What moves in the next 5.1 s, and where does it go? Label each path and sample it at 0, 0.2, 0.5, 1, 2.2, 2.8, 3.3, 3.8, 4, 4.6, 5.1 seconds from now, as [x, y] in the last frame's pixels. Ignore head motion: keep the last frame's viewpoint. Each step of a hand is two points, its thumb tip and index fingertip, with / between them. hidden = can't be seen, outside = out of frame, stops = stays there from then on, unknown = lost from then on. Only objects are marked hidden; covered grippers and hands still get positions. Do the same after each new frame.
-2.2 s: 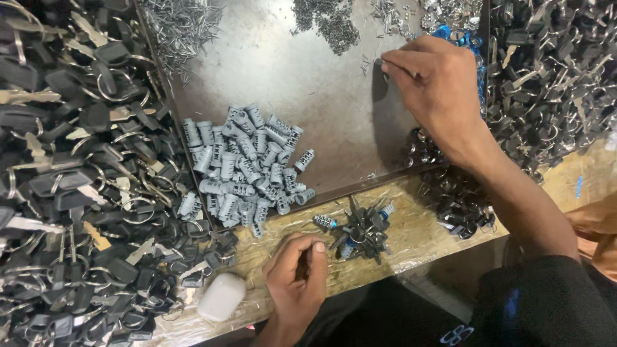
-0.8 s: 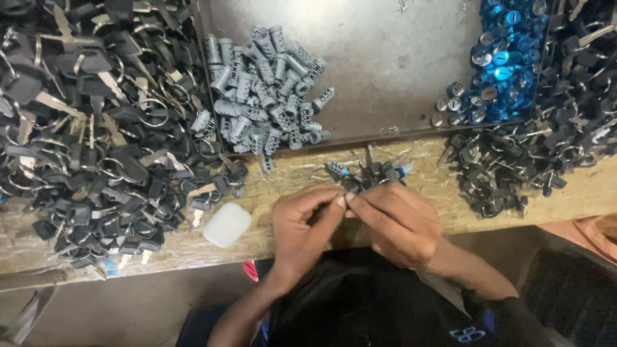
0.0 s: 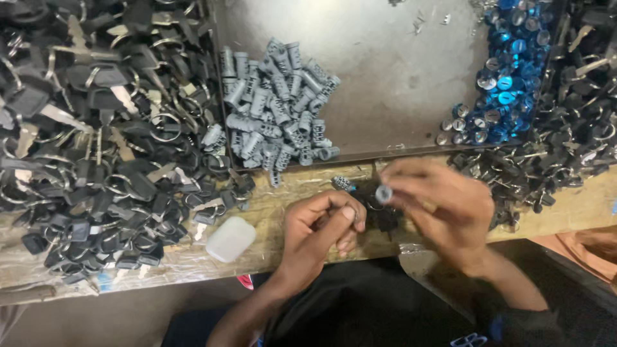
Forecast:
grey lock cylinder: [385, 195] [383, 224] [386, 236] [378, 232] [378, 238] [330, 216] [330, 215] [330, 213] [332, 212] [326, 206] [375, 254]
blue metal lock cap: hidden hidden hidden hidden hidden hidden hidden [464, 99] [454, 101] [441, 92] [377, 248]
left hand: [349, 210]/[357, 217] [362, 219]/[367, 228] [363, 223]/[365, 229] [359, 220]/[354, 229] [379, 247]/[365, 229] [323, 219]/[322, 207] [325, 220]/[322, 207] [325, 219]/[323, 206] [326, 218]/[324, 207] [319, 210]/[318, 200] [372, 253]/[367, 249]
right hand: [388, 188]/[387, 169] [384, 224]/[389, 209] [379, 230]/[387, 215] [369, 232]/[382, 223] [361, 228]/[369, 222] [464, 109]/[475, 113] [497, 101]/[504, 88] [475, 101]/[481, 89] [479, 111]/[469, 97] [463, 105]/[451, 85] [382, 248]/[386, 240]

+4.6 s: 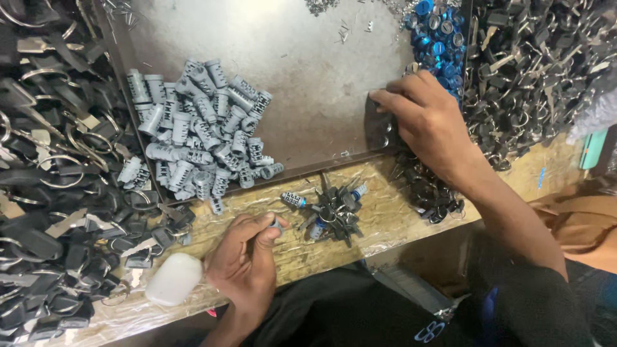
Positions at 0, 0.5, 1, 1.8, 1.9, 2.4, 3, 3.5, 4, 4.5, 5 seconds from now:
bunch of black-headed keys: [336, 209] [336, 209] [336, 209] [323, 238] [322, 247] [316, 262] [312, 236] [325, 203] stops
grey lock cylinder: [275, 224] [328, 260] [320, 286] [284, 248] [274, 246] [285, 259] hidden hidden hidden hidden hidden
blue metal lock cap: [374, 95] [334, 256] [318, 253] [291, 248] [280, 245] [290, 258] [297, 215] hidden hidden hidden hidden
left hand: [272, 227]/[269, 217] [330, 262]/[325, 259] [326, 273]/[328, 261] [293, 250]/[292, 237] [289, 249]/[285, 235] [283, 260]/[287, 245] [316, 243]/[294, 204] [298, 226]/[280, 197] [302, 225]/[302, 215] [284, 216]/[285, 210] [275, 224]/[278, 222]
right hand: [396, 107]/[381, 89] [339, 255]/[341, 248] [320, 286]/[328, 263] [335, 242]/[331, 231] [328, 247]/[328, 235] [313, 260]/[313, 250] [354, 202]/[340, 194] [381, 42]/[387, 42] [355, 161]/[353, 154] [334, 43]/[328, 30] [322, 48]/[324, 42]

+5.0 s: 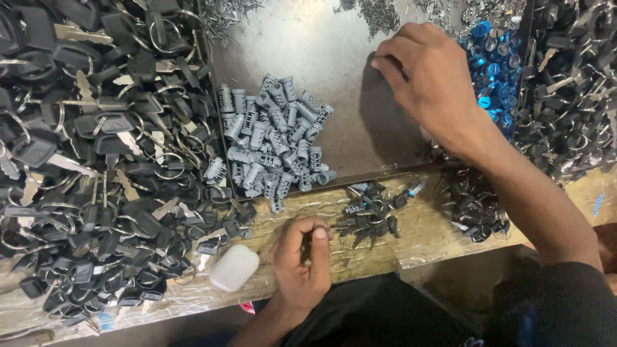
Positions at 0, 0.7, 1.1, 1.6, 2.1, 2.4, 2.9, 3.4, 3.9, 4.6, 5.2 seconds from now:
grey lock cylinder: [326, 177] [326, 177] [326, 177] [326, 177] [326, 177] [326, 177] [326, 177] [326, 177] [326, 177] [386, 242] [390, 251]
left hand: [321, 228]/[323, 226] [365, 237]/[368, 235] [367, 239]/[370, 239] [357, 236]/[361, 230] [331, 227]/[330, 227] [329, 229]/[327, 227] [349, 230]/[356, 227] [347, 237]/[352, 231] [336, 231]/[335, 229] [361, 236]/[368, 243] [383, 247]/[377, 242]
right hand: [377, 67]/[379, 61] [393, 237]/[378, 236] [389, 235]/[379, 235] [373, 235]/[368, 233] [417, 77]/[415, 60] [412, 53]/[415, 48] [363, 238]/[372, 236] [366, 242]/[370, 234] [333, 179]/[333, 156] [386, 239]/[386, 223] [383, 252]/[388, 238]

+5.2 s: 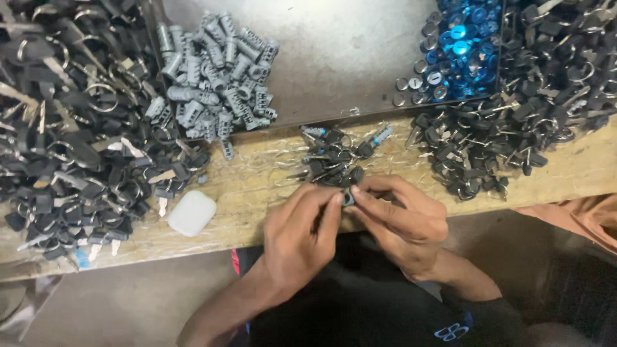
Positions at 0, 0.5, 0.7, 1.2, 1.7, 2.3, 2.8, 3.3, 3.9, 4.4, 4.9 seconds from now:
bunch of black-headed keys: [335, 159] [335, 159] [335, 159] [335, 159] [335, 159] [334, 162] [339, 183] [334, 178] [332, 166] stops
grey lock cylinder: [347, 199] [286, 189] [287, 188] [289, 183] [334, 256] [272, 206] [301, 186] [307, 180] [302, 170] [303, 161] hidden
blue metal lock cap: hidden hidden hidden [366, 58] [340, 247] [275, 202] [307, 184] [312, 179] hidden hidden hidden
left hand: [347, 198]/[340, 193] [287, 193]/[286, 184] [285, 194]/[281, 184] [291, 188]/[287, 179] [339, 245]/[333, 234] [282, 203]/[278, 192] [308, 187]/[309, 174] [303, 185]/[310, 165] [303, 174]/[299, 163] [290, 162]/[288, 158] [319, 178]/[324, 173]
right hand: [357, 210]/[356, 192] [414, 95]/[426, 82] [390, 79]/[396, 75] [363, 65]/[370, 62] [344, 258]/[343, 232] [339, 169]/[339, 154] [349, 184]/[349, 173] [327, 181]/[327, 175] [426, 2]/[431, 2] [412, 10]/[419, 2] [333, 187]/[331, 174]

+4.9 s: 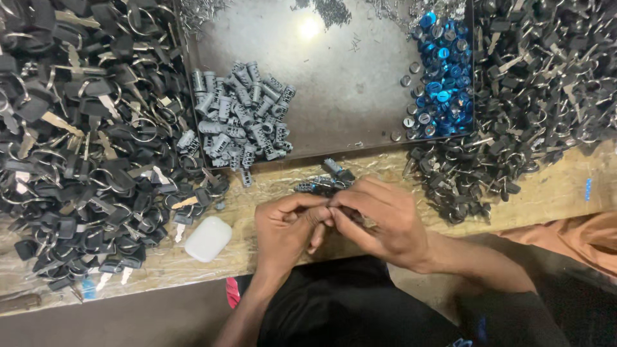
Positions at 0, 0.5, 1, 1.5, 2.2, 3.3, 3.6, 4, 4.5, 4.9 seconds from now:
grey lock cylinder: hidden hidden hidden hidden hidden hidden hidden hidden [318, 101] [347, 223]
left hand: [323, 207]/[327, 203] [316, 204]/[314, 200] [302, 202]/[307, 205] [333, 228]/[336, 231] [327, 220]/[325, 223] [328, 221]/[334, 222] [330, 230]/[336, 229] [326, 221]/[330, 217] [307, 210]/[308, 210] [317, 222]/[329, 228]
right hand: [338, 215]/[336, 202] [374, 69]/[347, 57] [323, 127]/[316, 113] [352, 233]/[347, 229] [354, 202]/[350, 190] [341, 230]/[352, 224] [340, 231]/[352, 226] [349, 231]/[342, 216] [323, 103]/[307, 76] [351, 220]/[349, 204]

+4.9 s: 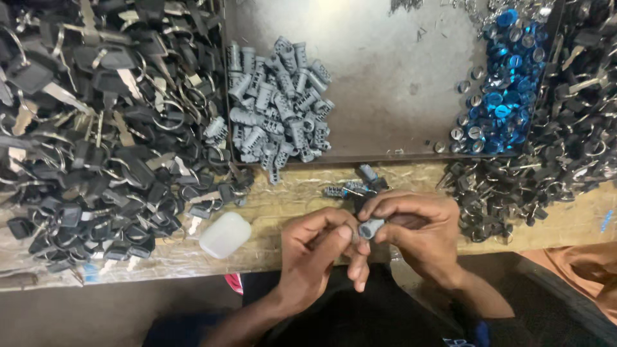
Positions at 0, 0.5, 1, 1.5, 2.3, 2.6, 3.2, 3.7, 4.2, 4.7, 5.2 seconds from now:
bunch of black-headed keys: [366, 192] [366, 192] [366, 192] [366, 192] [366, 192] [366, 192] [366, 192] [366, 192] [366, 207] stops
grey lock cylinder: [370, 228] [367, 237] [367, 244] [296, 210] [300, 204] [329, 221] [342, 268] [313, 231] [332, 213] [325, 212] [347, 208]
blue metal lock cap: hidden hidden hidden [458, 81] [400, 100] [383, 155] [350, 259] [316, 228] [336, 211] [329, 211] hidden
left hand: [341, 225]/[353, 233] [354, 233]/[355, 236] [374, 256]/[364, 240] [294, 210]/[292, 202] [295, 204]/[293, 197] [326, 219]/[325, 215] [343, 258]/[340, 246] [317, 231]/[322, 222] [339, 214]/[341, 204] [326, 213]/[331, 206] [343, 214]/[351, 196]
right hand: [375, 225]/[376, 209] [372, 242]/[374, 225] [363, 245]/[376, 236] [464, 92]/[473, 79] [415, 114]/[413, 94] [409, 124]/[405, 110] [351, 283]/[358, 257] [364, 235]/[373, 208] [383, 214]/[386, 206] [366, 223]/[367, 211] [373, 204]/[371, 196]

